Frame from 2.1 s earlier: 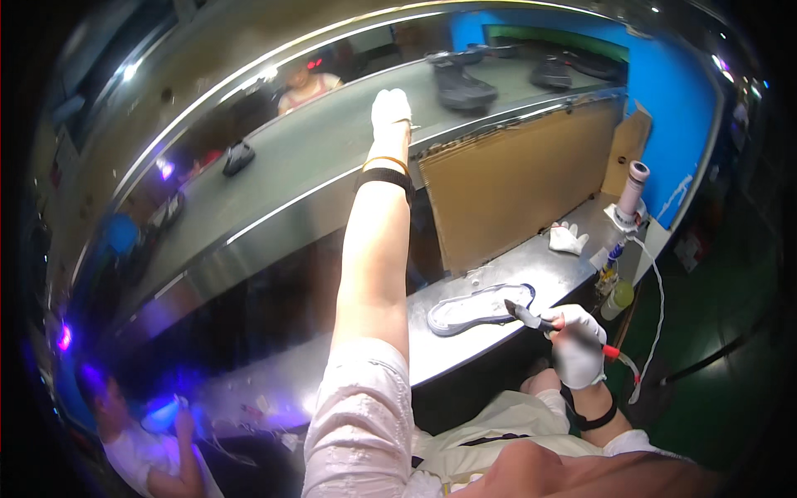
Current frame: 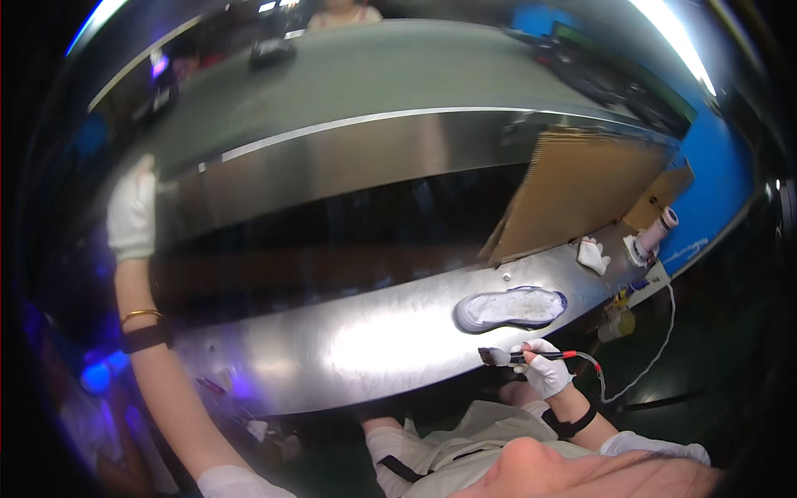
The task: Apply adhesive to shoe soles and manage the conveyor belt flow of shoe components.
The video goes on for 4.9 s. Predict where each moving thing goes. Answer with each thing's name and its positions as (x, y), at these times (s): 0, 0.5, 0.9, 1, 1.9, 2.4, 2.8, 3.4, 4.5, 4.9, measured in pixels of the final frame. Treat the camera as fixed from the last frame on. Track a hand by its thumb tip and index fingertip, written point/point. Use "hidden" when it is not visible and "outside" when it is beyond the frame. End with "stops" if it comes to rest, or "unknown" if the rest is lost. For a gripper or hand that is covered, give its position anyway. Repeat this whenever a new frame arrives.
glue brush with red-taped handle and hose: (523, 357) (491, 351) (483, 349) (485, 350) (493, 345) (499, 357) (535, 344) (528, 372) (496, 364) (473, 416)
black shoe sole: hidden hidden hidden hidden (95, 158) (91, 179) (206, 376) (442, 419) (474, 409) (455, 415)
right hand: (526, 354)/(524, 349) (491, 351)/(489, 345) (483, 352)/(479, 345) (485, 350)/(480, 345) (495, 343)/(492, 336) (498, 355)/(495, 351) (526, 354)/(528, 341) (524, 379)/(521, 367) (477, 373)/(480, 349) (459, 420)/(460, 413)

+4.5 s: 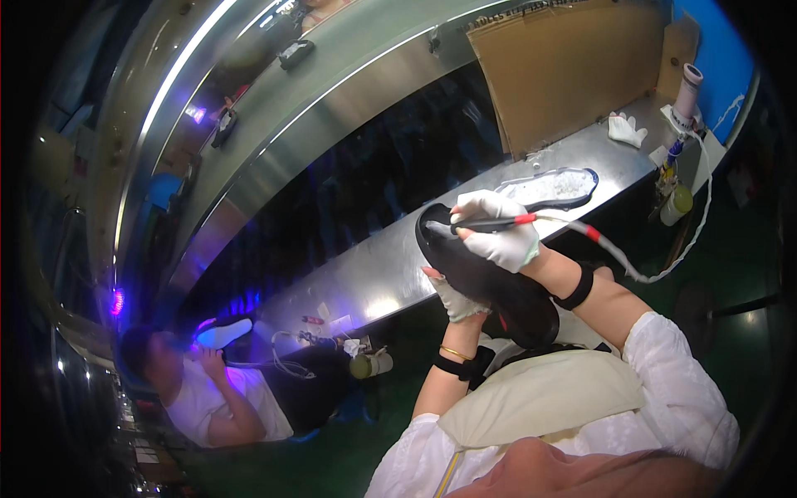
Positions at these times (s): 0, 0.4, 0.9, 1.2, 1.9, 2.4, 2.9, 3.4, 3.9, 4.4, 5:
glue brush with red-taped handle and hose: (479, 225) (474, 278) (491, 278) (503, 287) (521, 285) (522, 294) (527, 273) (523, 280) (517, 283) (530, 264) (529, 245)
black shoe sole: (488, 278) (479, 289) (461, 286) (460, 286) (455, 269) (426, 258) (415, 234) (449, 218) (471, 232) (472, 239) (460, 237)
left hand: (420, 267)/(455, 231) (408, 266)/(446, 239) (391, 264)/(432, 235) (393, 264)/(439, 233) (439, 279)/(472, 255) (393, 280)/(436, 230) (388, 266)/(437, 214) (416, 236)/(480, 224) (451, 216)/(484, 224) (462, 217)/(482, 219) (445, 218)/(470, 220)
right hand: (463, 235)/(458, 213) (465, 284)/(457, 272) (479, 292)/(476, 281) (491, 296)/(489, 289) (503, 291)/(507, 285) (502, 305)/(504, 296) (511, 279)/(511, 270) (509, 293)/(511, 287) (510, 301)/(508, 296) (515, 287)/(516, 283) (522, 263)/(520, 259)

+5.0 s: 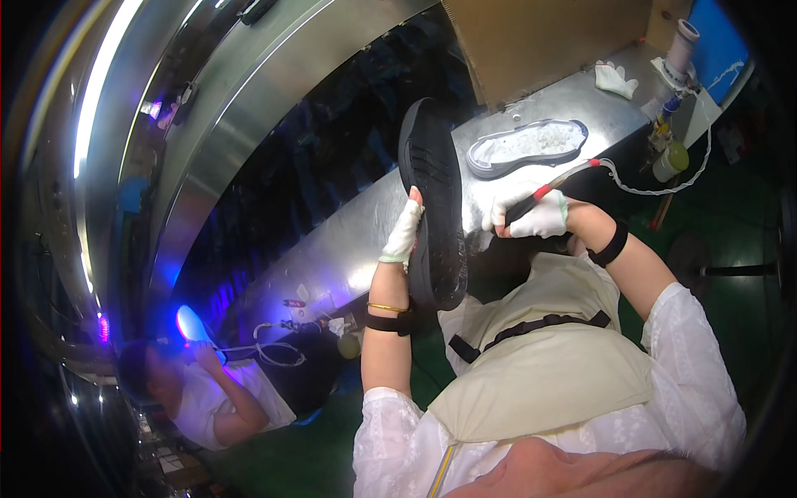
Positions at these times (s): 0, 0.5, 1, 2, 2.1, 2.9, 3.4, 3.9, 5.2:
glue brush with red-taped handle and hose: (514, 213) (507, 189) (495, 198) (485, 208) (486, 167) (479, 214) (494, 248) (502, 228) (504, 222)
black shoe sole: (435, 205) (364, 202) (401, 250) (460, 242) (463, 234) (466, 239) (445, 230) (437, 226) (437, 203)
left hand: (415, 186)/(445, 184) (339, 231)/(358, 201) (390, 254)/(401, 232) (421, 252)/(449, 226) (420, 239)/(462, 212) (429, 236)/(451, 217) (409, 233)/(434, 206) (394, 230)/(419, 202) (395, 247)/(436, 205)
right hand: (507, 232)/(504, 230) (494, 207)/(491, 195) (484, 206)/(483, 196) (470, 221)/(469, 216) (466, 177)/(466, 167) (464, 223)/(460, 209) (480, 261)/(475, 253) (484, 244)/(480, 236) (481, 236)/(483, 230)

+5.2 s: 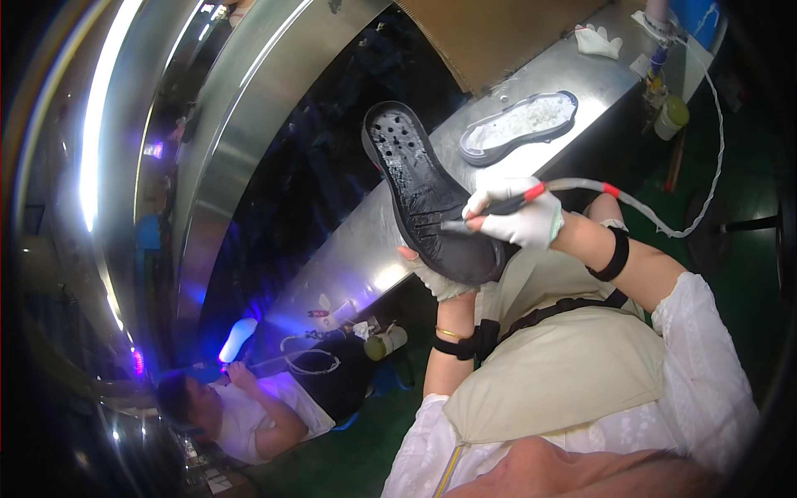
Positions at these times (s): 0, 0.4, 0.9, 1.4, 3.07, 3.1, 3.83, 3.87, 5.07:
glue brush with red-taped handle and hose: (496, 209) (493, 247) (496, 238) (508, 236) (502, 183) (500, 178) (521, 144) (519, 147) (555, 185)
black shoe sole: (431, 199) (401, 184) (405, 170) (466, 166) (478, 193) (476, 195) (481, 200) (481, 200) (418, 120)
left hand: (395, 249)/(431, 201) (377, 246)/(403, 189) (371, 232)/(420, 178) (396, 203)/(444, 173) (423, 209)/(486, 199) (425, 211)/(489, 198) (438, 235)/(492, 206) (439, 234)/(492, 205) (354, 177)/(407, 127)
right hand: (474, 227)/(476, 220) (474, 259)/(475, 250) (477, 250)/(475, 251) (496, 261)/(497, 253) (493, 201)/(490, 193) (489, 197)/(487, 188) (499, 151)/(499, 146) (497, 152)/(498, 148) (535, 203)/(529, 187)

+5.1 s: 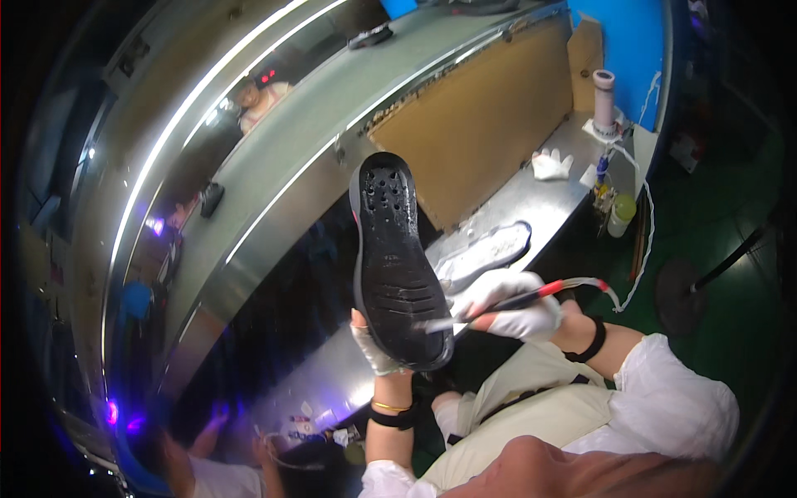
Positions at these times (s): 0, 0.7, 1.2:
glue brush with red-taped handle and hose: (498, 308) (555, 249) (488, 269)
black shoe sole: (398, 261) (424, 37) (424, 37)
left hand: (350, 304)/(391, 267) (285, 150)/(273, 147) (185, 310)/(167, 318)
right hand: (484, 322)/(478, 311) (554, 249)/(552, 241) (489, 265)/(488, 258)

